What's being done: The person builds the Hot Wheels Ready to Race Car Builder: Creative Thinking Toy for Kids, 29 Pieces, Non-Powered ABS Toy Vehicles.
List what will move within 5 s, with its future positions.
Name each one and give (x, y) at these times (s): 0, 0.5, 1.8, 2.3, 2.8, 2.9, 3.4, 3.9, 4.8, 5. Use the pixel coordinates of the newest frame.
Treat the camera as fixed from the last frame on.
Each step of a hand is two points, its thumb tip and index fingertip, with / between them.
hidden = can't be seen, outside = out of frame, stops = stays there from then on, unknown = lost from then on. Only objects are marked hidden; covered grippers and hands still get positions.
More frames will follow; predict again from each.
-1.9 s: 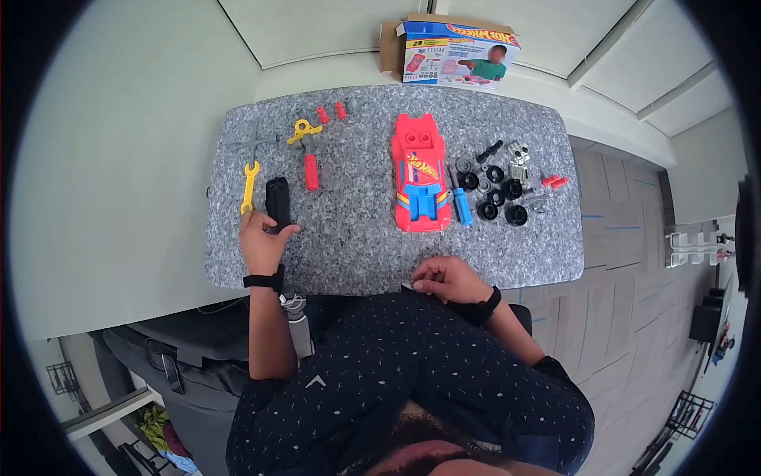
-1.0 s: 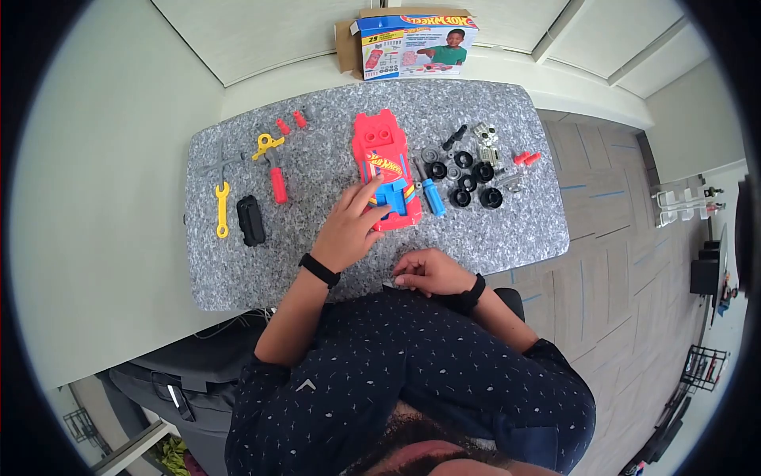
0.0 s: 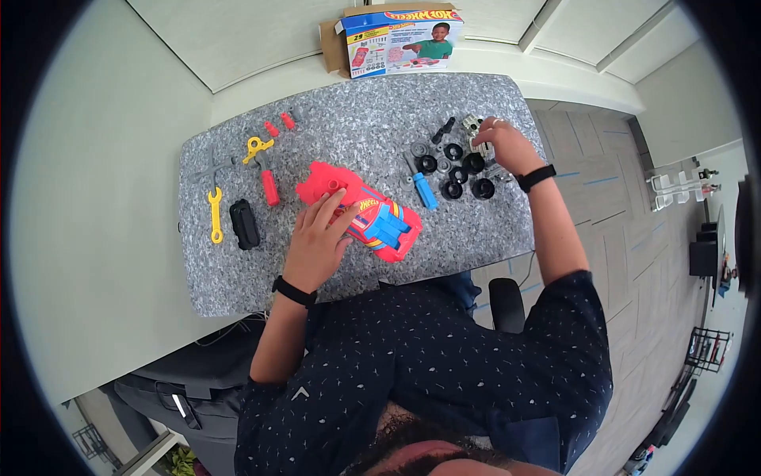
chrome twin exhaust piece: (480, 146) (479, 141) (398, 212) (398, 213) (399, 214) (398, 215) (408, 211) stops
chrome engine block with two holes: (472, 124) (472, 124) (472, 124) (472, 124) (472, 124) (472, 124) (472, 124) (472, 96) (340, 222) (339, 221)
left hand: (346, 242)/(358, 206) (345, 246)/(355, 216) (359, 250)/(358, 219) (359, 250)/(358, 219) (361, 248)/(360, 218) (360, 249)/(359, 218) (367, 250)/(367, 215) (326, 238)/(309, 207) (337, 244)/(329, 209) (337, 242)/(331, 208)
right hand: (494, 143)/(479, 144) (488, 142)/(480, 146) (405, 219)/(402, 207) (405, 221)/(402, 208) (404, 219)/(402, 208) (404, 221)/(401, 209) (473, 118)/(479, 98) (462, 107)/(467, 86) (396, 204)/(399, 202) (404, 211)/(407, 209)

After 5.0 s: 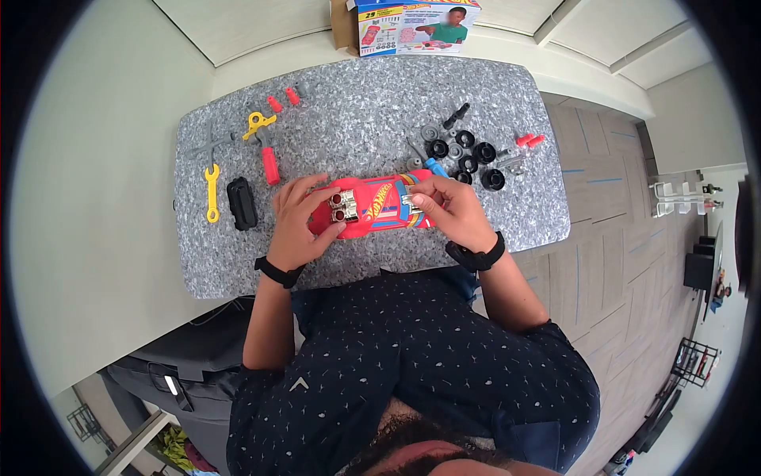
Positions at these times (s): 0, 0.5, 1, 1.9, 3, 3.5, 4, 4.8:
red plastic screw: (523, 139) (523, 139) (526, 139) (364, 204) (339, 199) (338, 199) (338, 198) hidden
blue-handled toy screwdriver: (434, 167) (434, 167) (434, 167) (434, 167) (434, 167) (444, 169) (401, 186) (328, 181)
left hand: (339, 226)/(336, 191) (335, 224)/(334, 192) (333, 228)/(329, 185) (354, 216)/(347, 189) (334, 208)/(332, 189) (326, 215)/(323, 189) (338, 200)/(337, 172) (330, 203)/(329, 179)
right hand: (413, 198)/(416, 196) (433, 200)/(434, 193) (528, 139)/(533, 128) (378, 217)/(377, 203) (461, 171)/(463, 158) (449, 178)/(449, 161) (397, 190)/(392, 167) (317, 197)/(313, 167)

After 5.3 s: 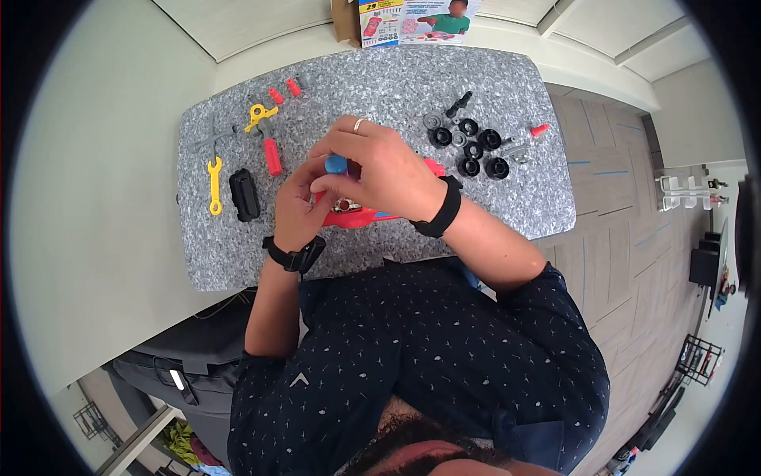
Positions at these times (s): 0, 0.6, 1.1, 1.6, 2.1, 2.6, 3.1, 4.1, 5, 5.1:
red toy car body: (373, 208) (371, 208) (373, 207) (372, 205) (388, 193) stops
red plastic screw: (539, 129) (539, 129) (539, 129) (539, 129) (538, 130) (507, 97) (336, 194) hidden hidden hidden
blue-handled toy screwdriver: (335, 165) (324, 166) (321, 168) (319, 176) (562, 116) (548, 117) (393, 187) (349, 187) (331, 191) (331, 192)
left hand: (336, 186)/(336, 165) (333, 187)/(333, 172) (353, 206)/(342, 177) (357, 215)/(343, 190) (361, 218)/(355, 163) (339, 198)/(326, 157) (334, 206)/(317, 179) (349, 209)/(341, 189) (346, 207)/(341, 178) (348, 206)/(342, 176)
right hand: (323, 186)/(314, 155) (316, 184)/(309, 158) (327, 186)/(306, 161) (325, 191)/(309, 163) (543, 112)/(557, 106) (522, 104)/(525, 99) (364, 199)/(362, 179) (350, 205)/(338, 176) (341, 207)/(325, 187) (342, 206)/(325, 186)

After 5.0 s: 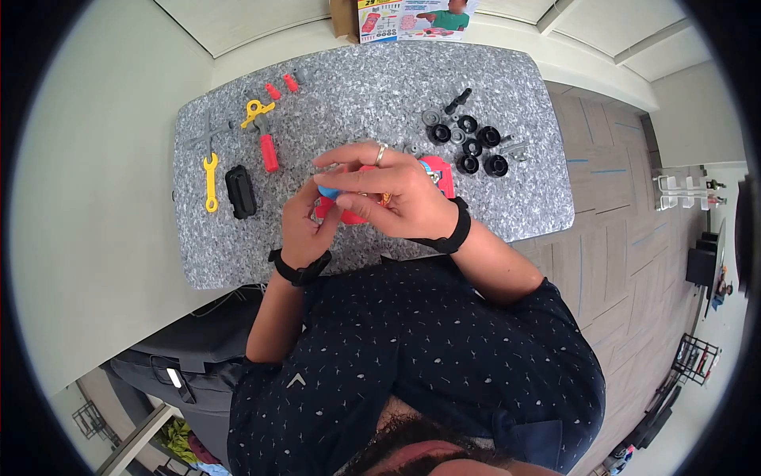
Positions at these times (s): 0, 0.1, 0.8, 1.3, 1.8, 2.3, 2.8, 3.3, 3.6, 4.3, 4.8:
red toy car body: (383, 194) (383, 194) (383, 194) (385, 192) (387, 189) (388, 187) (394, 188) (374, 196) (368, 200) (353, 197) (350, 200)
blue-handled toy screwdriver: (329, 189) (329, 190) (337, 189) (339, 190) (333, 198) (525, 171) (474, 177) (496, 197) (462, 213) (430, 210) (462, 144)
black toy wheel: (467, 164) (467, 164) (467, 164) (467, 164) (467, 164) (467, 164) (467, 164) (464, 181) (427, 199) (405, 201) (404, 202)
left hand: (344, 204)/(338, 175) (346, 203)/(339, 173) (343, 206)/(341, 181) (358, 218)/(348, 175) (357, 214)/(349, 176) (348, 235)/(344, 164) (334, 228)/(350, 167) (322, 237)/(322, 180) (312, 230)/(317, 177) (407, 231)/(396, 170) (411, 229)/(394, 175)
right hand: (339, 205)/(323, 184) (340, 204)/(323, 183) (341, 195)/(329, 184) (340, 206)/(326, 183) (338, 213)/(327, 184) (515, 151)/(510, 139) (468, 184)/(470, 152) (460, 201)/(465, 167) (430, 220)/(429, 184) (416, 212)/(405, 180) (454, 152)/(461, 134)

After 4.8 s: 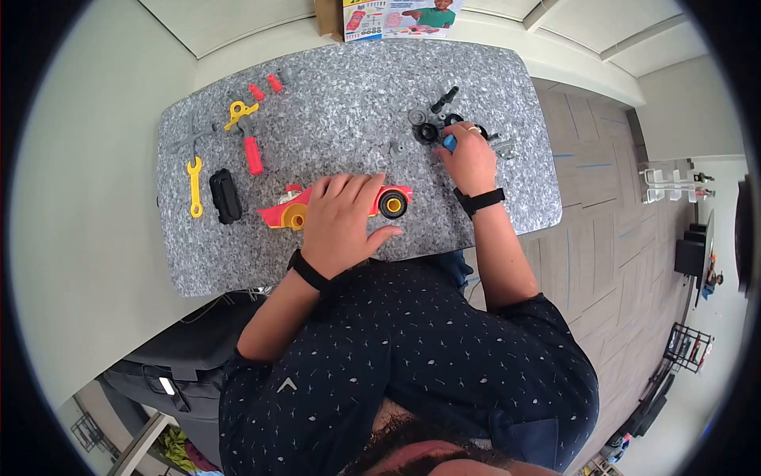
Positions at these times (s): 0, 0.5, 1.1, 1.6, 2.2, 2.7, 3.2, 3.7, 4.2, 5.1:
blue-handled toy screwdriver: (449, 143) (441, 172) (451, 184) (424, 201) (423, 206) (431, 205) (414, 169) (454, 141) (428, 202) (409, 185)
gray wheel rim ring: hidden hidden (413, 191) (392, 207) stops
gray plastic screw: (435, 120) (435, 120) (435, 120) (435, 120) (435, 120) (435, 120) (435, 120) (436, 124) (398, 202) hidden
left hand: (399, 230)/(381, 176) (403, 225)/(380, 177) (399, 222)/(380, 177) (399, 223)/(382, 178) (394, 221)/(379, 175) (391, 222)/(378, 173) (399, 229)/(378, 175) (399, 229)/(378, 175) (401, 231)/(379, 176) (397, 211)/(395, 192)
right hand: (441, 151)/(448, 133) (429, 175)/(433, 159) (415, 190)/(415, 181) (394, 211)/(392, 192) (390, 219)/(392, 193) (398, 210)/(408, 186) (405, 167)/(399, 155) (433, 140)/(440, 110) (400, 208)/(393, 189) (413, 210)/(399, 181)

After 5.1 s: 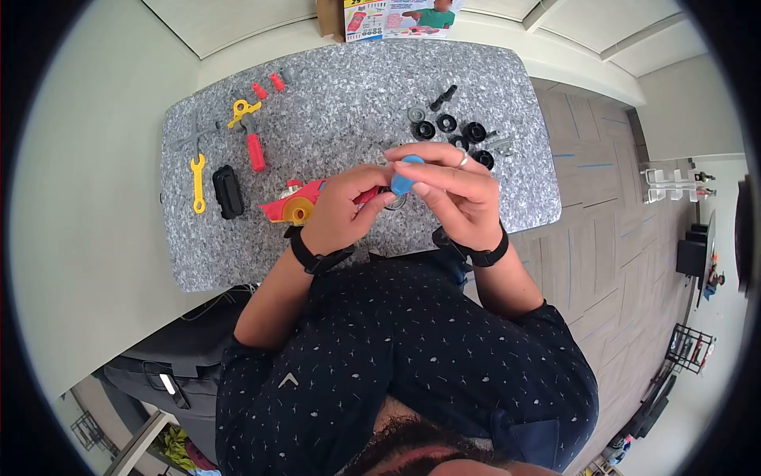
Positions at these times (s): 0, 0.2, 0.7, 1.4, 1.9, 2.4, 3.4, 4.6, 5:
blue-handled toy screwdriver: (405, 176) (405, 181) (397, 185) (409, 180) (406, 182) (403, 180) (503, 145) (409, 193) (466, 164)
black toy wheel: (483, 161) (483, 161) (483, 161) (483, 161) (483, 161) (483, 161) (478, 160) (355, 207) (288, 217)
left hand: (396, 204)/(393, 185) (396, 202)/(394, 181) (390, 203)/(392, 181) (390, 204)/(398, 180) (396, 215)/(395, 186) (396, 212)/(398, 186) (399, 220)/(407, 180) (360, 227)/(357, 181) (287, 235)/(286, 193)
right hand: (410, 200)/(396, 172) (400, 199)/(393, 164) (389, 205)/(383, 166) (396, 199)/(410, 171) (393, 202)/(404, 179) (393, 197)/(398, 180) (485, 141)/(493, 117) (379, 207)/(368, 176) (436, 163)/(435, 141)

